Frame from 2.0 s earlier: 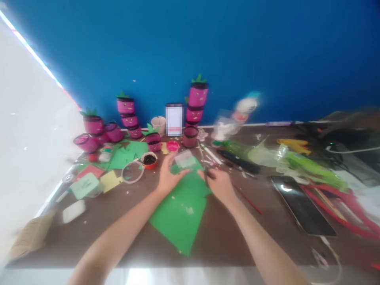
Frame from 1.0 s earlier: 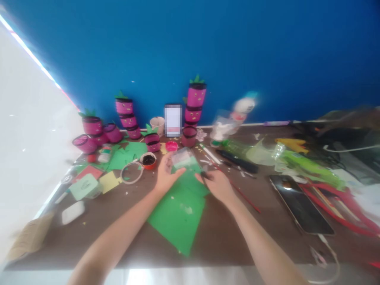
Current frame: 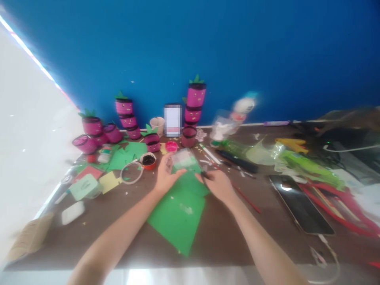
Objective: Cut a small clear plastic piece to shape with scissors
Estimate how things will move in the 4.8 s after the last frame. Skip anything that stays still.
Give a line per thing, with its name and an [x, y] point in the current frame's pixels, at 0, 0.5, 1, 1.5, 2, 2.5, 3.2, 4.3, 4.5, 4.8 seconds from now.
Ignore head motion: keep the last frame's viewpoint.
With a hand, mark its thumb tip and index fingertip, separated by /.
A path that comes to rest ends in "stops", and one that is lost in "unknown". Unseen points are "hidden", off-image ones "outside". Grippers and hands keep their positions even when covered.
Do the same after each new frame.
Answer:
black-handled scissors: [202, 172] [205, 170] [198, 177] [198, 177] [198, 175] [197, 177] [198, 177] [202, 172] [208, 166] [211, 165]
left hand: [185, 169]/[173, 153] [170, 158]/[173, 153] [167, 154]/[178, 162] [170, 153]/[179, 163] [167, 152]/[180, 162] [169, 155]/[180, 164] [170, 155]/[180, 163] [171, 157]/[182, 165] [178, 164]/[175, 154] [186, 171]/[167, 151]
right hand: [195, 176]/[207, 186] [198, 173]/[210, 182] [195, 181]/[205, 182] [196, 181]/[203, 179] [196, 178]/[207, 180] [196, 180]/[203, 178] [201, 180]/[204, 178] [199, 173]/[209, 181] [204, 168]/[212, 178] [204, 166]/[212, 177]

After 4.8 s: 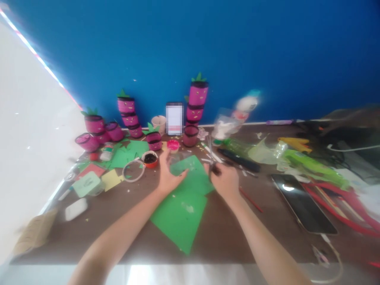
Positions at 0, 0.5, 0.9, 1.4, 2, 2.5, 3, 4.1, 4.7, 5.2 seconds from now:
clear plastic cup piece: [179, 164] [180, 167] [169, 161] [166, 160] [168, 159] [164, 158] [168, 160] [188, 165] [197, 164] [195, 171]
black-handled scissors: [213, 164] [213, 164] [242, 164] [242, 165] [245, 164] [203, 182] [218, 161] hidden [208, 171] [208, 171]
smaller green paper sheet: [194, 176] [194, 176] [194, 176] [194, 176] [194, 176] [195, 169] stops
left hand: [188, 170]/[169, 149] [188, 173]/[174, 149] [178, 162]/[162, 150] [175, 160]/[160, 150] [176, 160]/[161, 151] [172, 159]/[159, 151] [178, 162]/[161, 152] [187, 171]/[172, 153] [182, 172]/[178, 157] [219, 134]/[225, 128]
right hand: [206, 164]/[214, 176] [207, 164]/[213, 173] [233, 159]/[229, 157] [234, 159]/[227, 161] [235, 157]/[229, 160] [202, 185]/[215, 188] [213, 169]/[222, 175] [200, 168]/[198, 160] [197, 171]/[203, 159] [195, 174]/[201, 161]

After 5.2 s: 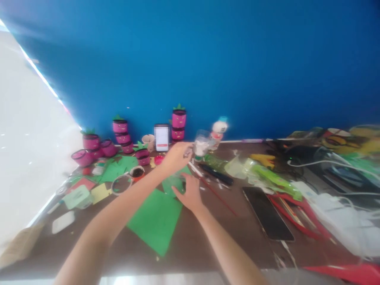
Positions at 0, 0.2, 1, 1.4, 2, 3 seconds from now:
clear plastic cup piece: [174, 184] [173, 185] [177, 177] [180, 170] [183, 174] [180, 171]
crumpled white tissue: [201, 146] [201, 146] [204, 140] [174, 141] [183, 168] [169, 157]
left hand: [189, 152]/[194, 148] [203, 144]/[208, 141] [206, 131]/[207, 131] [176, 135]/[175, 136] [182, 173]/[177, 177] [166, 162]/[167, 157]
right hand: [174, 186]/[180, 174] [175, 186]/[181, 175] [177, 184]/[182, 173] [182, 177]/[188, 169] [186, 175]/[187, 168] [184, 176]/[187, 171]

